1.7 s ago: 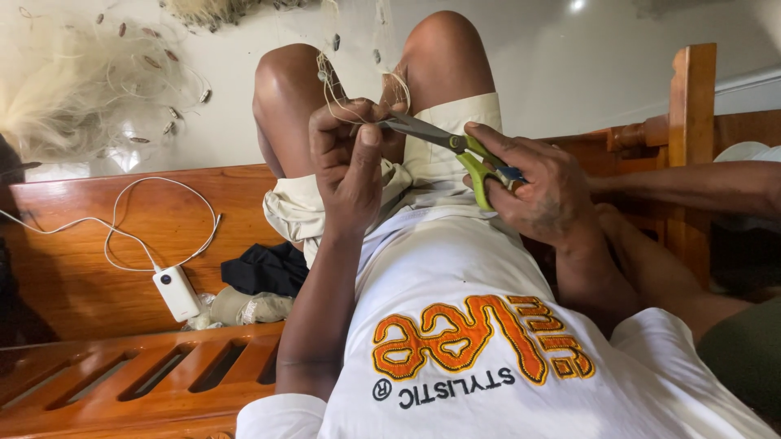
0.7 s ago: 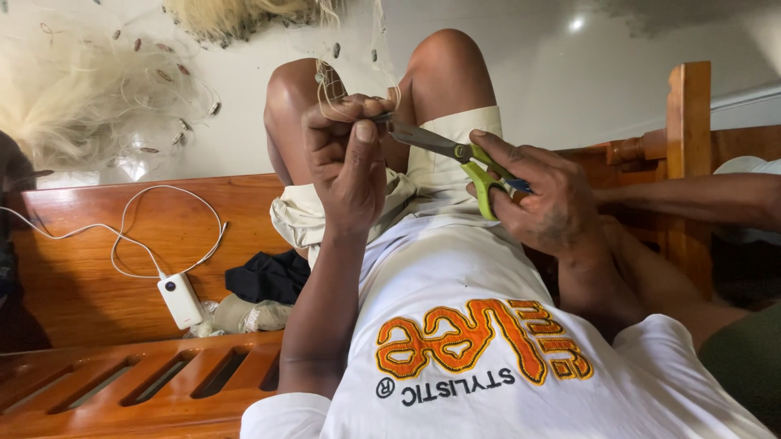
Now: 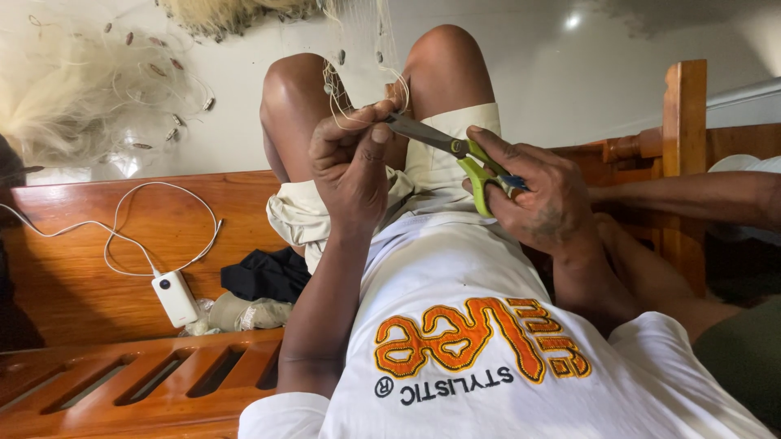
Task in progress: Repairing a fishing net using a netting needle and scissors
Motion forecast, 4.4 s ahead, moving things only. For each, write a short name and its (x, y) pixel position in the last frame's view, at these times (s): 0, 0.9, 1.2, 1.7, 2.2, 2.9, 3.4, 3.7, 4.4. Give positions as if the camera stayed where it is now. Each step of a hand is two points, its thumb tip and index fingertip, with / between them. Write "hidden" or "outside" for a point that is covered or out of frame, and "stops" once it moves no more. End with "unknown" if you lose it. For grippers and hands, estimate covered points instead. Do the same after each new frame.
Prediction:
green-handled scissors: (465, 149) (496, 153) (481, 147) (466, 199) stops
blue netting needle: (515, 182) (546, 172) (515, 155) (495, 143) (413, 113) (517, 77) (543, 61) (500, 93) (464, 94)
fishing net with sinkers: (337, 95) (339, 91) (327, 79) (335, 82) (377, 81) (332, 74) (326, 81) (336, 78) (338, 66)
left hand: (381, 130)/(367, 118) (377, 126)/(364, 111) (350, 130)/(340, 98) (346, 105)/(340, 71) (407, 130)/(392, 84) (373, 130)/(344, 106) (372, 136)/(340, 126) (386, 136)/(349, 125) (345, 112)/(344, 114)
right hand: (491, 177)/(470, 132) (481, 164)/(488, 125) (502, 175)/(504, 137) (484, 154)/(485, 133) (399, 118)/(382, 108) (532, 68)/(512, 69) (556, 34)/(541, 45) (475, 104)/(472, 76) (424, 100)/(425, 97)

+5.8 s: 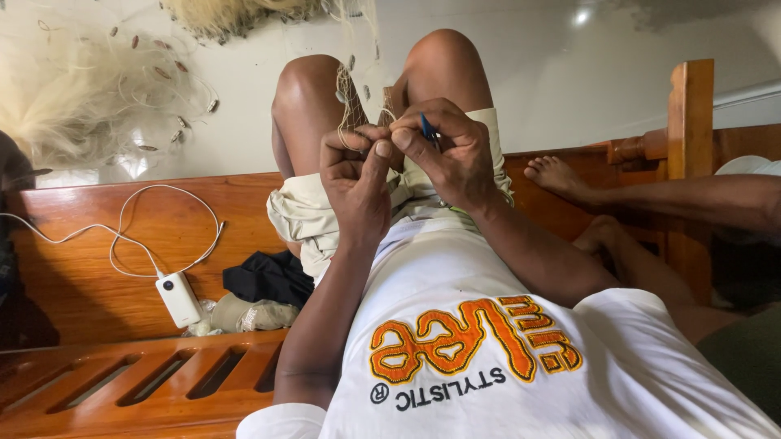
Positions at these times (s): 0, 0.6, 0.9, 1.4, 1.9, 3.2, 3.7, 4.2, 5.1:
blue netting needle: (430, 132) (427, 132) (408, 124) (394, 121) (381, 120) (425, 129) (426, 131) (423, 124) (443, 125)
left hand: (383, 141)/(362, 145) (379, 137)/(361, 144) (372, 133)/(351, 147) (385, 135)/(354, 143) (380, 139)/(353, 131) (401, 134)/(371, 143) stops
right hand: (395, 132)/(395, 127) (392, 133)/(392, 126) (426, 112)/(389, 95) (388, 121)/(392, 100) (372, 141)/(358, 122) (435, 126)/(423, 115) (437, 127)/(423, 119) (424, 125)/(425, 105) (438, 124)/(453, 109)

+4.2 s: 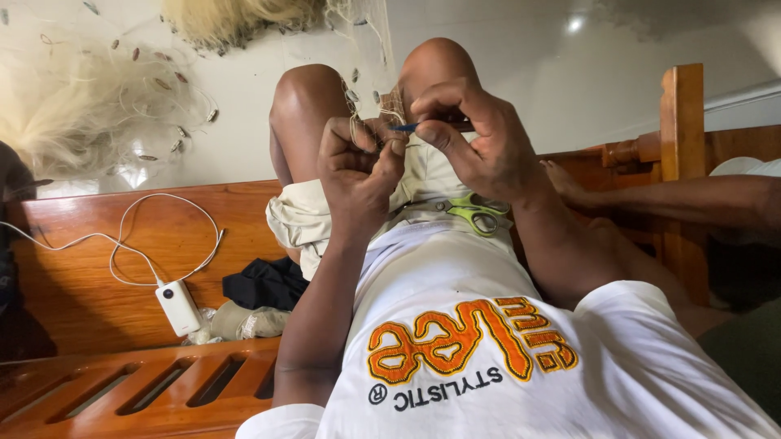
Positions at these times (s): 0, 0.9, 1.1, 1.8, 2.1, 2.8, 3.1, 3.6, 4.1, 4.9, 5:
blue netting needle: (417, 127) (437, 127) (437, 128) (433, 134) (421, 138) (416, 138) (418, 134) (415, 145) (432, 128) (454, 129) (455, 129)
left hand: (398, 142)/(366, 152) (398, 139)/(363, 151) (397, 140)/(365, 152) (397, 141)/(365, 152) (396, 139)/(364, 152) (396, 137)/(365, 153) (396, 136)/(364, 154) (382, 131)/(356, 143) (389, 137)/(358, 151) stops
right hand: (419, 128)/(420, 109) (433, 126)/(446, 112) (432, 128)/(446, 113) (423, 133)/(441, 113) (424, 136)/(438, 116) (424, 136)/(439, 132) (427, 135)/(442, 129) (424, 146)/(433, 132) (437, 132)/(447, 106) (418, 149)/(424, 124) (422, 135)/(427, 133)

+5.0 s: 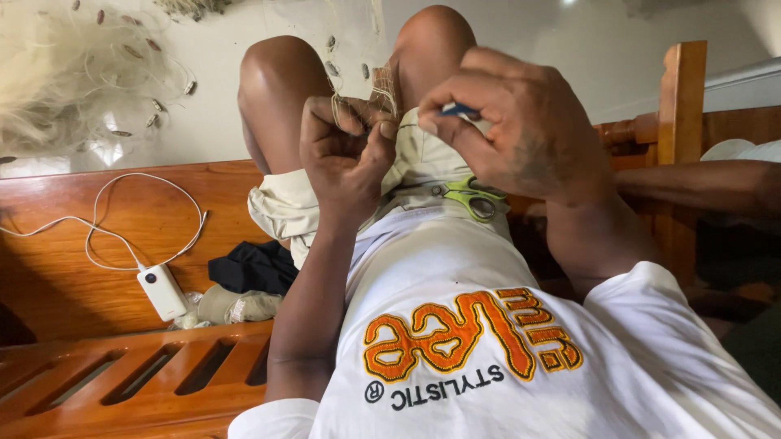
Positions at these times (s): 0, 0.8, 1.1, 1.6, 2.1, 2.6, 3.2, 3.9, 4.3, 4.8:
blue netting needle: (460, 111) (412, 111) (422, 76) (411, 112) (404, 115) (396, 116) (392, 109) (392, 107) (422, 118) (450, 129)
left hand: (387, 124)/(352, 134) (383, 120)/(352, 127) (384, 128)/(352, 133) (387, 127)/(352, 136) (388, 127)/(353, 133) (388, 124)/(351, 130) (382, 118)/(348, 127) (382, 117)/(348, 126) (382, 121)/(348, 133) (370, 111)/(342, 120)
right hand: (422, 117)/(428, 115) (415, 95)/(425, 92) (430, 65)/(444, 68) (409, 98)/(432, 98) (401, 99)/(416, 98) (391, 105)/(404, 101) (398, 97)/(413, 111) (399, 95)/(410, 103) (402, 123)/(376, 118) (420, 131)/(419, 142)

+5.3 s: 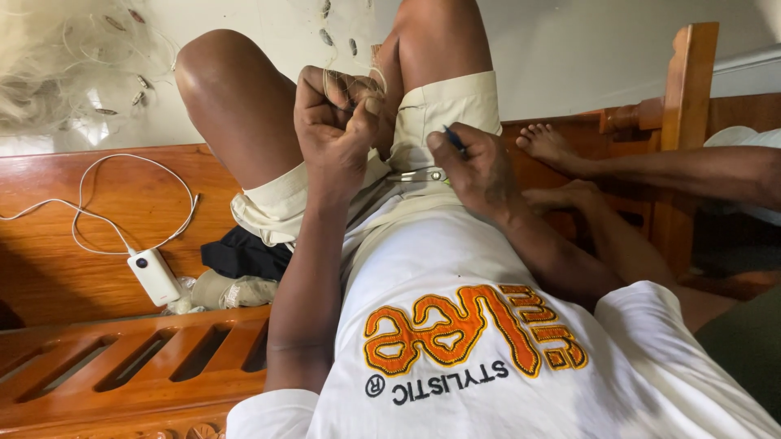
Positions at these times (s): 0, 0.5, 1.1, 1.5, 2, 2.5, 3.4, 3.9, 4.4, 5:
blue netting needle: (454, 139) (460, 149) (379, 90) (372, 82) (386, 87) (387, 89) (407, 91) (443, 92) (466, 132) (428, 212)
fishing net with sinkers: (332, 71) (328, 75) (311, 56) (306, 48) (331, 51) (338, 56) (334, 62) (344, 55) (315, 59) (322, 52)
left hand: (371, 101)/(340, 109) (362, 107)/(342, 112) (309, 85)/(317, 99) (314, 82)/(322, 97) (345, 88)/(343, 95) (348, 91)/(351, 100) (342, 90)/(344, 102) (354, 81)/(351, 104) (330, 114)/(329, 119) (359, 87)/(340, 118)
right hand: (433, 137)/(460, 166) (434, 145)/(465, 170) (390, 76)/(376, 64) (382, 65)/(372, 60) (380, 73)/(365, 58) (398, 88)/(376, 41) (432, 92)/(413, 38) (430, 85)/(415, 65) (446, 141)/(442, 121) (400, 214)/(382, 215)

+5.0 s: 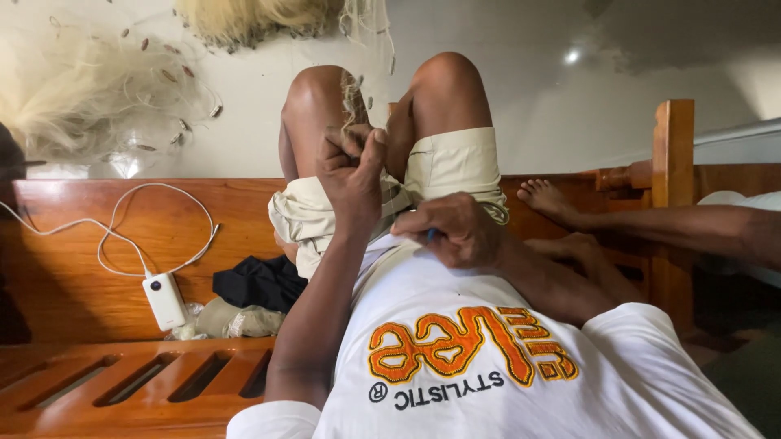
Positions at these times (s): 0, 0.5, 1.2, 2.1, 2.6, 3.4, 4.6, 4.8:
blue netting needle: (431, 234) (447, 139) (396, 135) (497, 106) (441, 220) hidden hidden hidden
left hand: (379, 129)/(360, 154) (357, 136)/(362, 146) (358, 132)/(366, 143) (355, 142)/(356, 151) (390, 136)/(366, 161) (339, 144)/(348, 141) (396, 148)/(370, 127) (392, 144)/(359, 128)
right hand: (407, 235)/(391, 234) (430, 161)/(410, 143) (397, 124)/(398, 124) (465, 125)/(473, 98) (422, 222)/(408, 219) (453, 147)/(434, 125) (364, 326)/(349, 323) (418, 237)/(406, 235)

